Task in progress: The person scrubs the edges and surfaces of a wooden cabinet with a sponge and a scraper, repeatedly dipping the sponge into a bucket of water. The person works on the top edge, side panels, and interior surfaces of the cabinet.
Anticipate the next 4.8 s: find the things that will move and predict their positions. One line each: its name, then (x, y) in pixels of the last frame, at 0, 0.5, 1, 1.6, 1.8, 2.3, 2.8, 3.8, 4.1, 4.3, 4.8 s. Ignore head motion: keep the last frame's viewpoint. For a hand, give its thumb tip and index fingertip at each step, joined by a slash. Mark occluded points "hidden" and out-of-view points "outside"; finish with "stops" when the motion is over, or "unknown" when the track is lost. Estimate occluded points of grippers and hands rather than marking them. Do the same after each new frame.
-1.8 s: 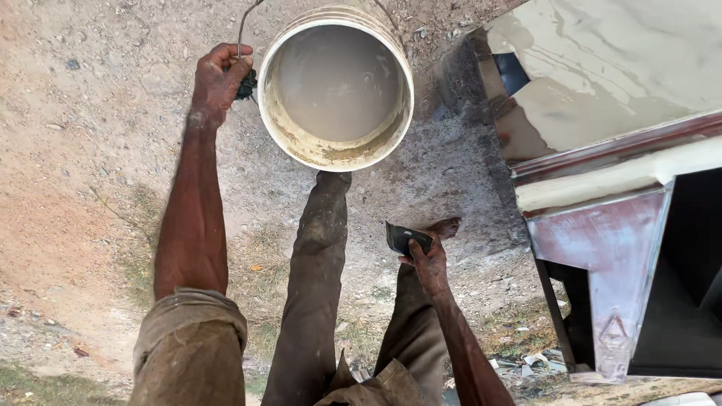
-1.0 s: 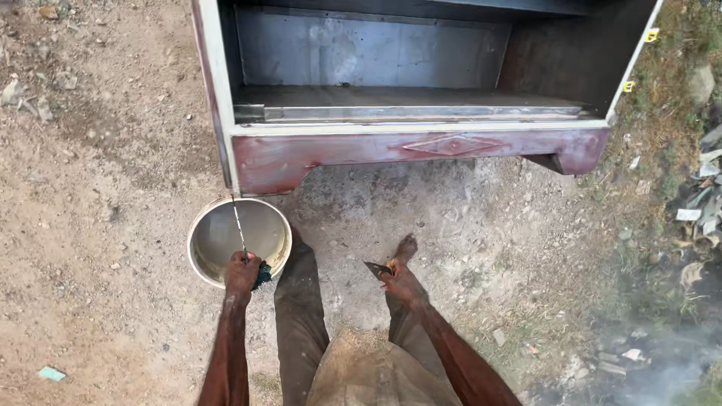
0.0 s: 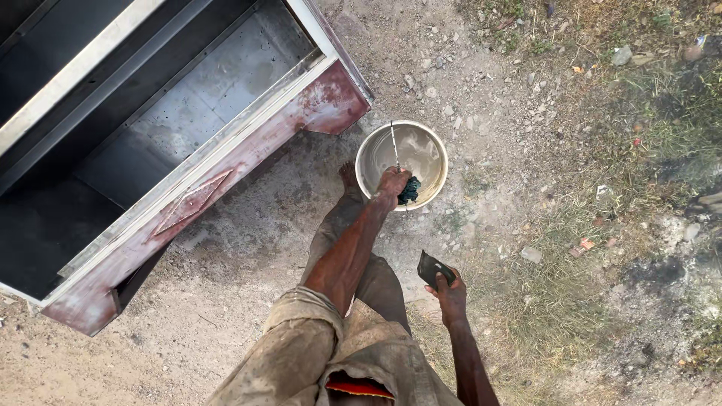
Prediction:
white plastic bucket: (402, 165) (409, 110) (424, 104) stops
dark green sponge: (410, 189) (436, 130) (441, 198) (442, 171) (435, 176) (431, 130) (429, 123) (390, 106) (373, 99) (362, 101) (336, 110)
flat black scraper sheet: (433, 270) (477, 213) (498, 180) (474, 148) (464, 148) (447, 126) (444, 130) (448, 125) (438, 121) (409, 109) (351, 106)
left hand: (413, 176)/(412, 176) (432, 112)/(430, 113) (449, 164)/(451, 165) (449, 156)/(444, 164) (439, 150)/(436, 155) (438, 130)/(431, 130) (428, 115)/(426, 120) (396, 125)/(395, 116) (354, 101)/(360, 99) (347, 101)/(350, 101) (343, 106)/(334, 103)
right hand: (437, 276)/(436, 268) (484, 220)/(480, 216) (512, 173)/(506, 164) (484, 144)/(477, 143) (474, 143)/(468, 142) (450, 129)/(448, 127) (448, 129)/(445, 129) (446, 124)/(447, 123) (437, 120)/(441, 119) (411, 114)/(407, 113) (357, 121)/(352, 101)

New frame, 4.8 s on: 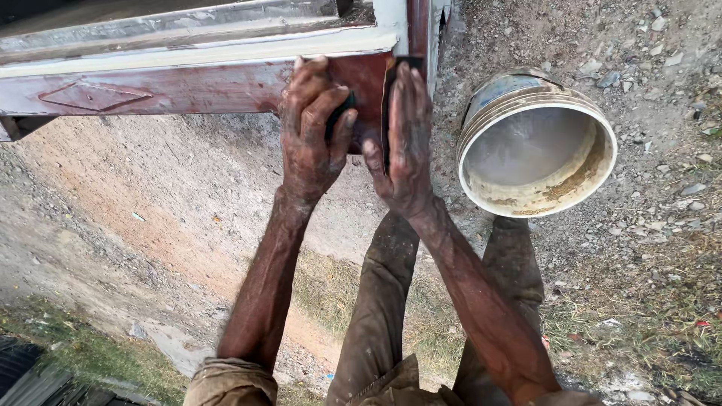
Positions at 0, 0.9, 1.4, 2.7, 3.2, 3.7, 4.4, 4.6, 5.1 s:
dark green sponge: (338, 113) (336, 85) (340, 79) (337, 90) (373, 72) (401, 59) (351, 118) (341, 62) (332, 54)
flat black scraper sheet: (390, 104) (394, 143) (383, 41) (383, 14) (442, 157) (507, 167) (515, 154) (466, 152) (368, 23)
left hand: (362, 111)/(348, 91) (341, 87)/(338, 62) (338, 94)/(337, 65) (345, 98)/(335, 73) outside (423, 126)/(450, 102) (373, 109)/(363, 90) (348, 69)/(340, 48) (335, 82)/(329, 51)
right hand: (372, 147)/(400, 96) (370, 140)/(398, 85) (367, 134)/(398, 79) (375, 111)/(400, 44) (450, 188)/(449, 154) (509, 181)/(508, 161) (506, 160)/(516, 153) (457, 167)/(470, 135) (357, 105)/(392, 32)

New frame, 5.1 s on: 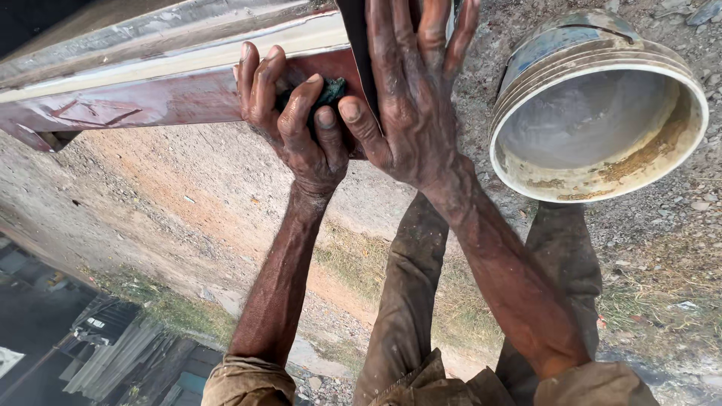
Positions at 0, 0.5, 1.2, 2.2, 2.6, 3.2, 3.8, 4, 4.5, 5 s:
dark green sponge: (318, 92) (318, 101) (329, 96) (322, 92) (327, 96) (328, 86) (321, 87) (318, 90) (308, 85) (302, 90)
flat black scraper sheet: (359, 47) (400, 149) (398, 162) (363, 103) (353, 75) (361, 76) (365, 81) (390, 161) (406, 64) (391, 70)
left hand: (325, 122)/(315, 90) (329, 110)/(317, 78) (332, 113)/(318, 78) (330, 113)/(321, 80) (327, 119)/(319, 87) (328, 115)/(319, 80) (325, 111)/(314, 78) (322, 103)/(311, 71) (316, 101)/(305, 70) (314, 103)/(304, 74)
right hand: (355, 140)/(388, 51) (379, 160)/(395, 83) (378, 182)/(393, 116) (362, 172)/(391, 104) (358, 164)/(388, 92) (368, 164)/(393, 100) (366, 157)/(392, 89) (362, 158)/(383, 80) (402, 112)/(384, 20) (399, 137)/(382, 61)

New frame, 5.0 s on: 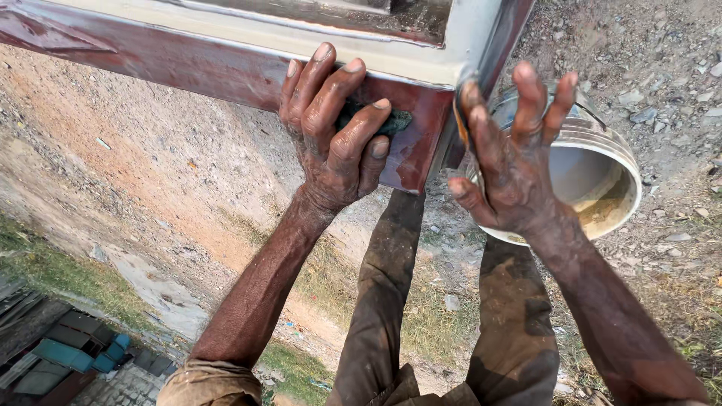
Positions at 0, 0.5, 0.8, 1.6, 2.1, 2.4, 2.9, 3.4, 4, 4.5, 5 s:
dark green sponge: (379, 120) (389, 111) (392, 109) (395, 119) (395, 120) (401, 110) (396, 118) (397, 118) (434, 67) (464, 26) (452, 137)
flat black scraper sheet: (463, 124) (430, 168) (433, 126) (435, 158) (441, 144) (439, 113) (430, 173) (430, 205) (493, 225) (547, 227) (545, 175)
left hand: (387, 137)/(387, 105) (389, 139)/(388, 103) (392, 140)/(392, 103) (386, 147)/(391, 113) (390, 146)/(392, 110) (389, 146)/(390, 113) (389, 141)/(391, 106) (395, 137)/(394, 102) (537, 74)/(580, 72) (474, 108)/(516, 99) (450, 199)/(472, 190)
right hand: (443, 184)/(463, 116) (393, 190)/(449, 129) (396, 200)/(451, 140) (400, 197)/(455, 140) (403, 185)/(460, 129) (404, 184)/(458, 130) (400, 196)/(453, 142) (404, 208)/(454, 154) (480, 256)/(496, 223) (541, 249)/(549, 225) (547, 188)/(551, 171)

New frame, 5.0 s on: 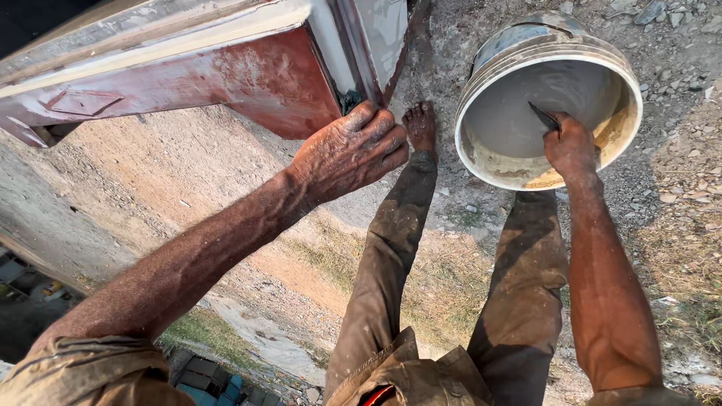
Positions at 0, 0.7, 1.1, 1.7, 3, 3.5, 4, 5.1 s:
dark green sponge: (351, 101) (365, 220) (338, 181) (249, 119) (250, 102) stops
flat black scraper sheet: (545, 117) (509, 148) (337, 121) (291, 103) (295, 95) (320, 166) (298, 96) (334, 154)
left hand: (376, 161)/(394, 145) (358, 205)/(362, 202) (351, 181)/(338, 162) (261, 109)/(256, 96) (263, 105)/(248, 84) (259, 99)/(249, 79) (259, 100)/(242, 79) (260, 95)/(245, 74)
right hand: (551, 131)/(553, 111) (500, 166)/(513, 142) (344, 193)/(352, 149) (289, 151)/(305, 89) (294, 145)/(308, 89) (295, 158)/(307, 102) (295, 140)/(310, 89) (319, 175)/(337, 110)

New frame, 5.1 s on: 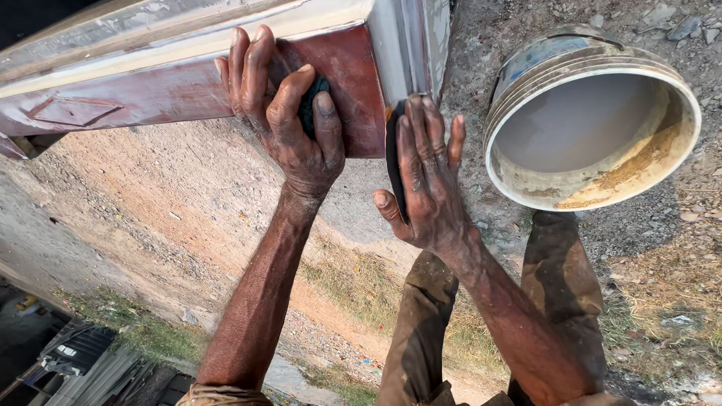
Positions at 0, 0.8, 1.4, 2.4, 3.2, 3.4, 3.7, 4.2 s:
dark green sponge: (312, 101) (304, 100) (301, 100) (303, 97) (305, 87) (305, 95) stops
flat black scraper sheet: (395, 160) (356, 68) (347, 32) outside (382, 122) (391, 163) (379, 144) (349, 85)
left hand: (323, 91)/(309, 65) (318, 98)/(299, 74) (311, 84)/(293, 62) (311, 77)/(292, 57) (318, 84)/(300, 57) (317, 86)/(301, 58) (318, 87)/(300, 60) (324, 92)/(304, 66)
right hand: (376, 184)/(401, 110) (336, 117)/(375, 16) (343, 62)/outside outside (375, 161)/(399, 93) (372, 173)/(397, 102) (355, 165)/(381, 86) (344, 151)/(382, 72)

